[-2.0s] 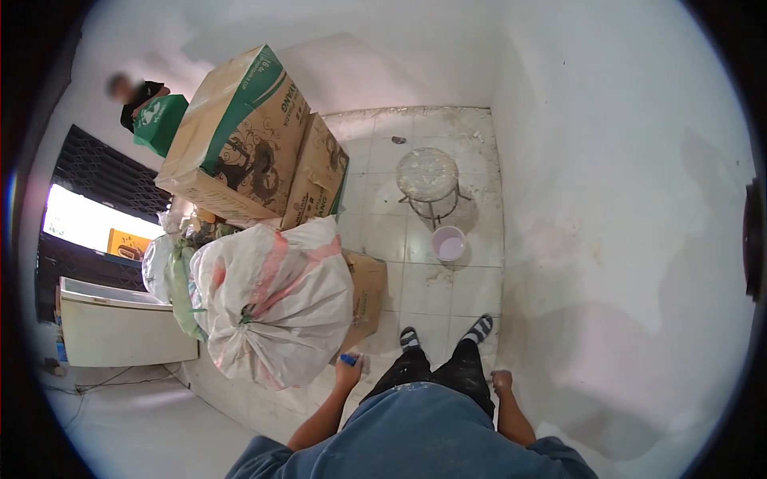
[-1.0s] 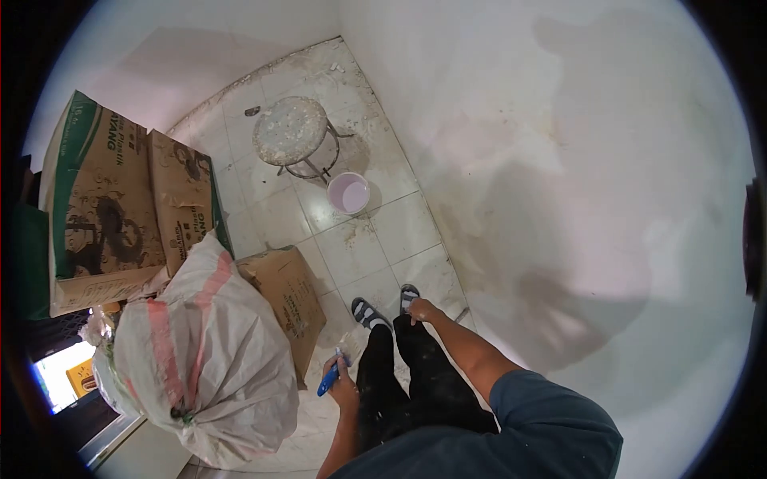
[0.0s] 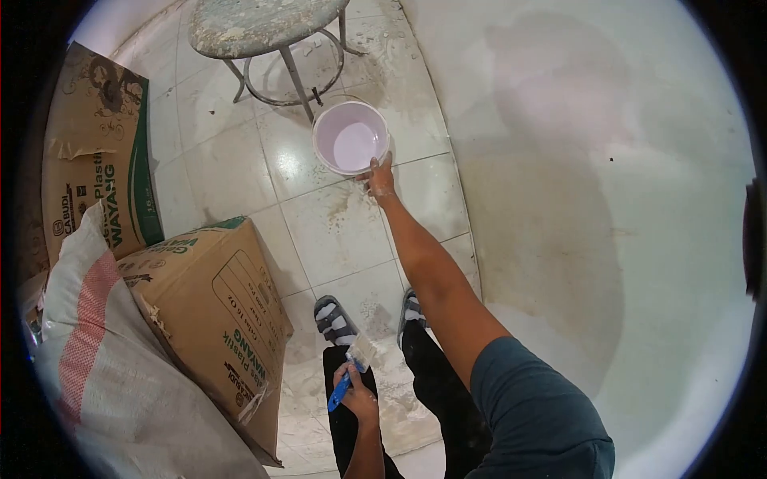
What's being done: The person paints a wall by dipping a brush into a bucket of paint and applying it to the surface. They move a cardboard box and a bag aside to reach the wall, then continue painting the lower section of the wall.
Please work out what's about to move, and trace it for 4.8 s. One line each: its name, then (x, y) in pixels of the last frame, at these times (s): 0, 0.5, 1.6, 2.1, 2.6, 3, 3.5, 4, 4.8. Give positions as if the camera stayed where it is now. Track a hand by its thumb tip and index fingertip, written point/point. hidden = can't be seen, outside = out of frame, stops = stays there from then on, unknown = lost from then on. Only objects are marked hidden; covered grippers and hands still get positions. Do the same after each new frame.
blue-handled paintbrush: (351, 369) (338, 366) (340, 200) (345, 194) (343, 219) (350, 199) (341, 207) (338, 228) (345, 219)
white plastic paint bucket: (351, 139) (348, 157) (348, 201) stops
left hand: (352, 367)/(352, 366) (339, 366)/(337, 363) (340, 204)/(336, 203) (345, 197)/(338, 195) (331, 234)/(325, 233) (348, 203)/(342, 200) (332, 229)/(328, 227) (342, 265)/(338, 250) (345, 255)/(342, 240)
right hand: (370, 159)/(392, 152) (361, 188)/(374, 174) (415, 317)/(416, 306) (416, 311)/(415, 298) (417, 305)/(415, 294) stops

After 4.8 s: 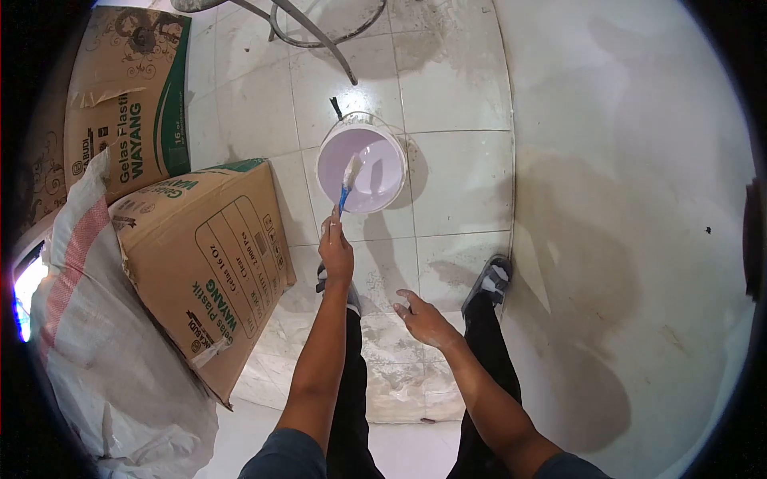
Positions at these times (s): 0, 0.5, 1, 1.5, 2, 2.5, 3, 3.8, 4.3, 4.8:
blue-handled paintbrush: (346, 187) (342, 193) (371, 170) (508, 187) (480, 220) (482, 167) (483, 164) (502, 185) (489, 201) (497, 206)
left hand: (338, 228)/(336, 211) (332, 222)/(321, 209) (349, 213)/(342, 200) (473, 158)/(488, 167) (468, 193)/(474, 206) (484, 163)/(485, 161) (493, 162)/(494, 160) (512, 184)/(511, 180) (497, 200)/(496, 198) (507, 208)/(507, 207)
right hand: (397, 306)/(403, 293) (392, 305)/(399, 293) (402, 310)/(411, 295) (410, 325)/(408, 307) (421, 310)/(422, 301) (420, 316)/(423, 315) (415, 328)/(418, 322) (412, 337)/(411, 330) (418, 343)/(418, 336) (415, 347)/(416, 342)

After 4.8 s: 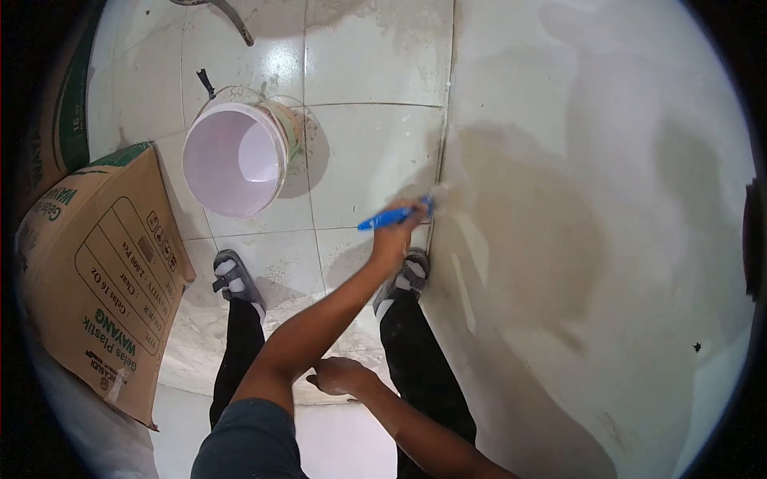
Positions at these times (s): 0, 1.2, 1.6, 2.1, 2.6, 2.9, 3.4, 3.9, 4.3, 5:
blue-handled paintbrush: (410, 211) (414, 218) (395, 217) (408, 162) (393, 153) (419, 185) (416, 225) (416, 182) (424, 169) (412, 151)
left hand: (423, 215)/(424, 214) (422, 219)/(422, 217) (406, 219)/(406, 216) (417, 165)/(418, 166) (405, 156)/(404, 157) (426, 191)/(427, 189) (428, 232)/(427, 231) (425, 192)/(424, 192) (434, 174)/(433, 174) (432, 154)/(430, 154)
right hand: (310, 378)/(313, 367) (332, 405)/(348, 405) (335, 408)/(353, 408) (344, 411)/(366, 410) (350, 414)/(369, 410) (345, 411)/(370, 409) (341, 409)/(366, 410) (351, 409)/(371, 407) (348, 406)/(347, 407) (338, 399)/(337, 400)

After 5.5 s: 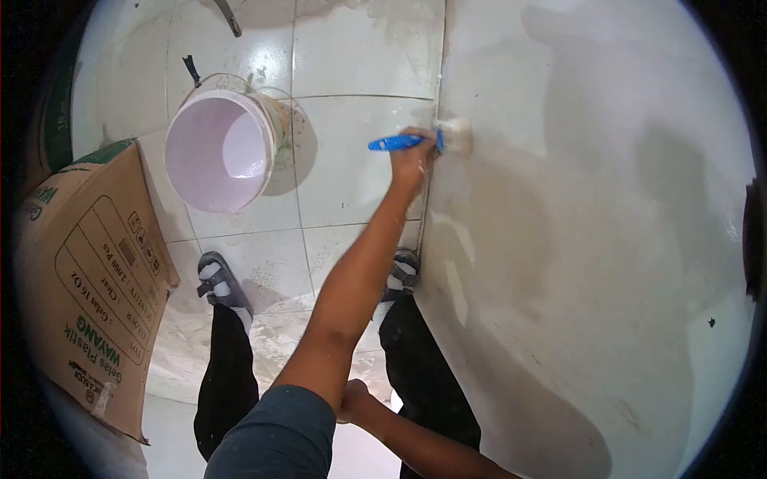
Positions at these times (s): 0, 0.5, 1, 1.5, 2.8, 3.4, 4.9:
blue-handled paintbrush: (423, 140) (434, 188) (445, 208) (438, 159) (437, 281) (445, 256) (401, 170)
left hand: (436, 139)/(429, 136) (445, 190)/(439, 191) (457, 211)/(455, 214) (441, 161)/(443, 162) (449, 282)/(444, 287) (447, 254)/(449, 257) (418, 173)/(412, 178)
right hand: (328, 400)/(327, 398) (336, 408)/(336, 408) (329, 407)/(331, 407) (320, 402)/(319, 399) (330, 430)/(333, 428) (327, 424)/(330, 423) (332, 423)/(333, 416)

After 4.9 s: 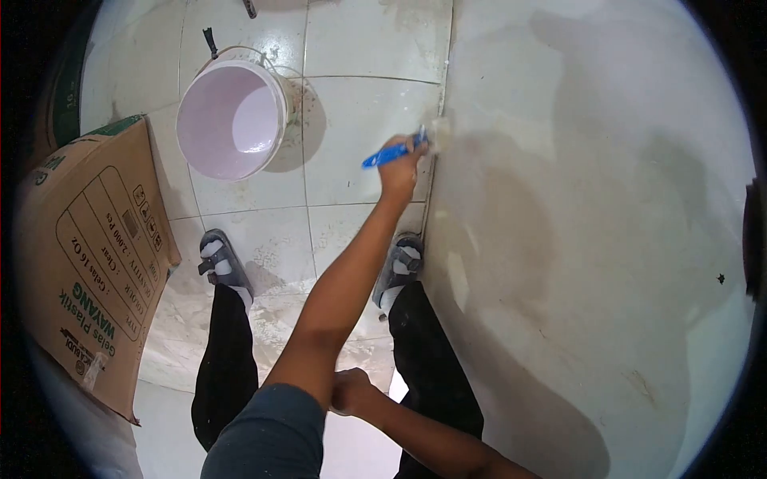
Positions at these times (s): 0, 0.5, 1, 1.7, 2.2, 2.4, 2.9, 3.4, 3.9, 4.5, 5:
blue-handled paintbrush: (409, 145) (436, 114) (252, 304) (160, 392) (200, 448) (215, 438) (223, 410) (186, 428) (206, 403) (243, 269) (237, 275)
white plastic paint bucket: (232, 119) (232, 119) (232, 119) (224, 139) (251, 262) stops
left hand: (425, 148)/(419, 153) (450, 115)/(447, 121) (267, 304)/(247, 307) (162, 396)/(156, 392) (186, 451)/(193, 448) (200, 441)/(207, 434) (208, 414)/(214, 411) (182, 425)/(184, 421) (200, 403)/(201, 401) (237, 273)/(234, 270) (231, 285)/(230, 277)
right hand: (329, 404)/(331, 397) (319, 386)/(317, 375) (292, 313)/(302, 311) (255, 190)/(281, 163) (286, 285)/(306, 260) (293, 330)/(297, 304) (303, 418)/(299, 404) (297, 434)/(293, 419) (310, 429)/(302, 418) (290, 391)/(285, 381) (286, 393)/(286, 380)

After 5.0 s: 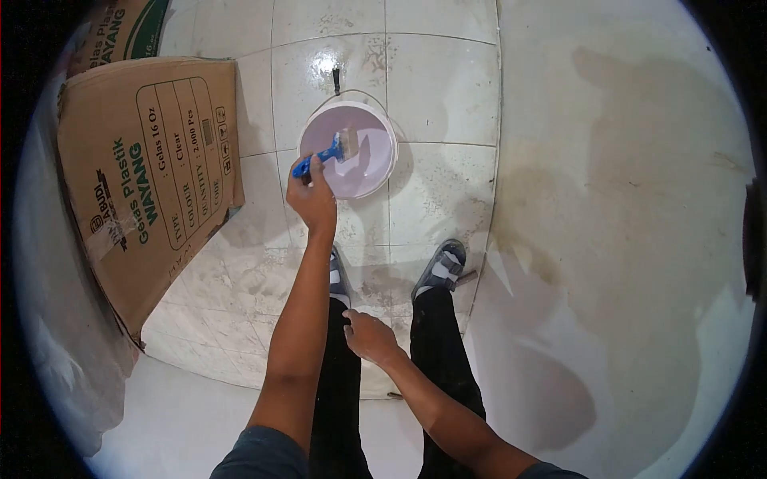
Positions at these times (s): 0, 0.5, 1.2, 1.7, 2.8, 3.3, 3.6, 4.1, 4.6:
blue-handled paintbrush: (328, 152) (313, 140) (331, 127) (330, 127) (420, 189) (476, 170) (477, 154) (484, 157) (491, 159)
left hand: (320, 160)/(318, 157) (316, 146)/(313, 141) (329, 131)/(323, 128) (316, 131)/(314, 132) (367, 178)/(392, 176) (458, 159)/(466, 165) (475, 148)/(474, 148) (489, 156)/(488, 153) (494, 159)/(493, 158)
right hand: (349, 330)/(350, 316) (346, 322)/(348, 312) (342, 325)/(345, 315) (343, 328)/(344, 318) (350, 365)/(348, 352) (367, 372)/(368, 362) (371, 372)/(370, 357) (374, 366)/(373, 352) (373, 355)/(374, 346)

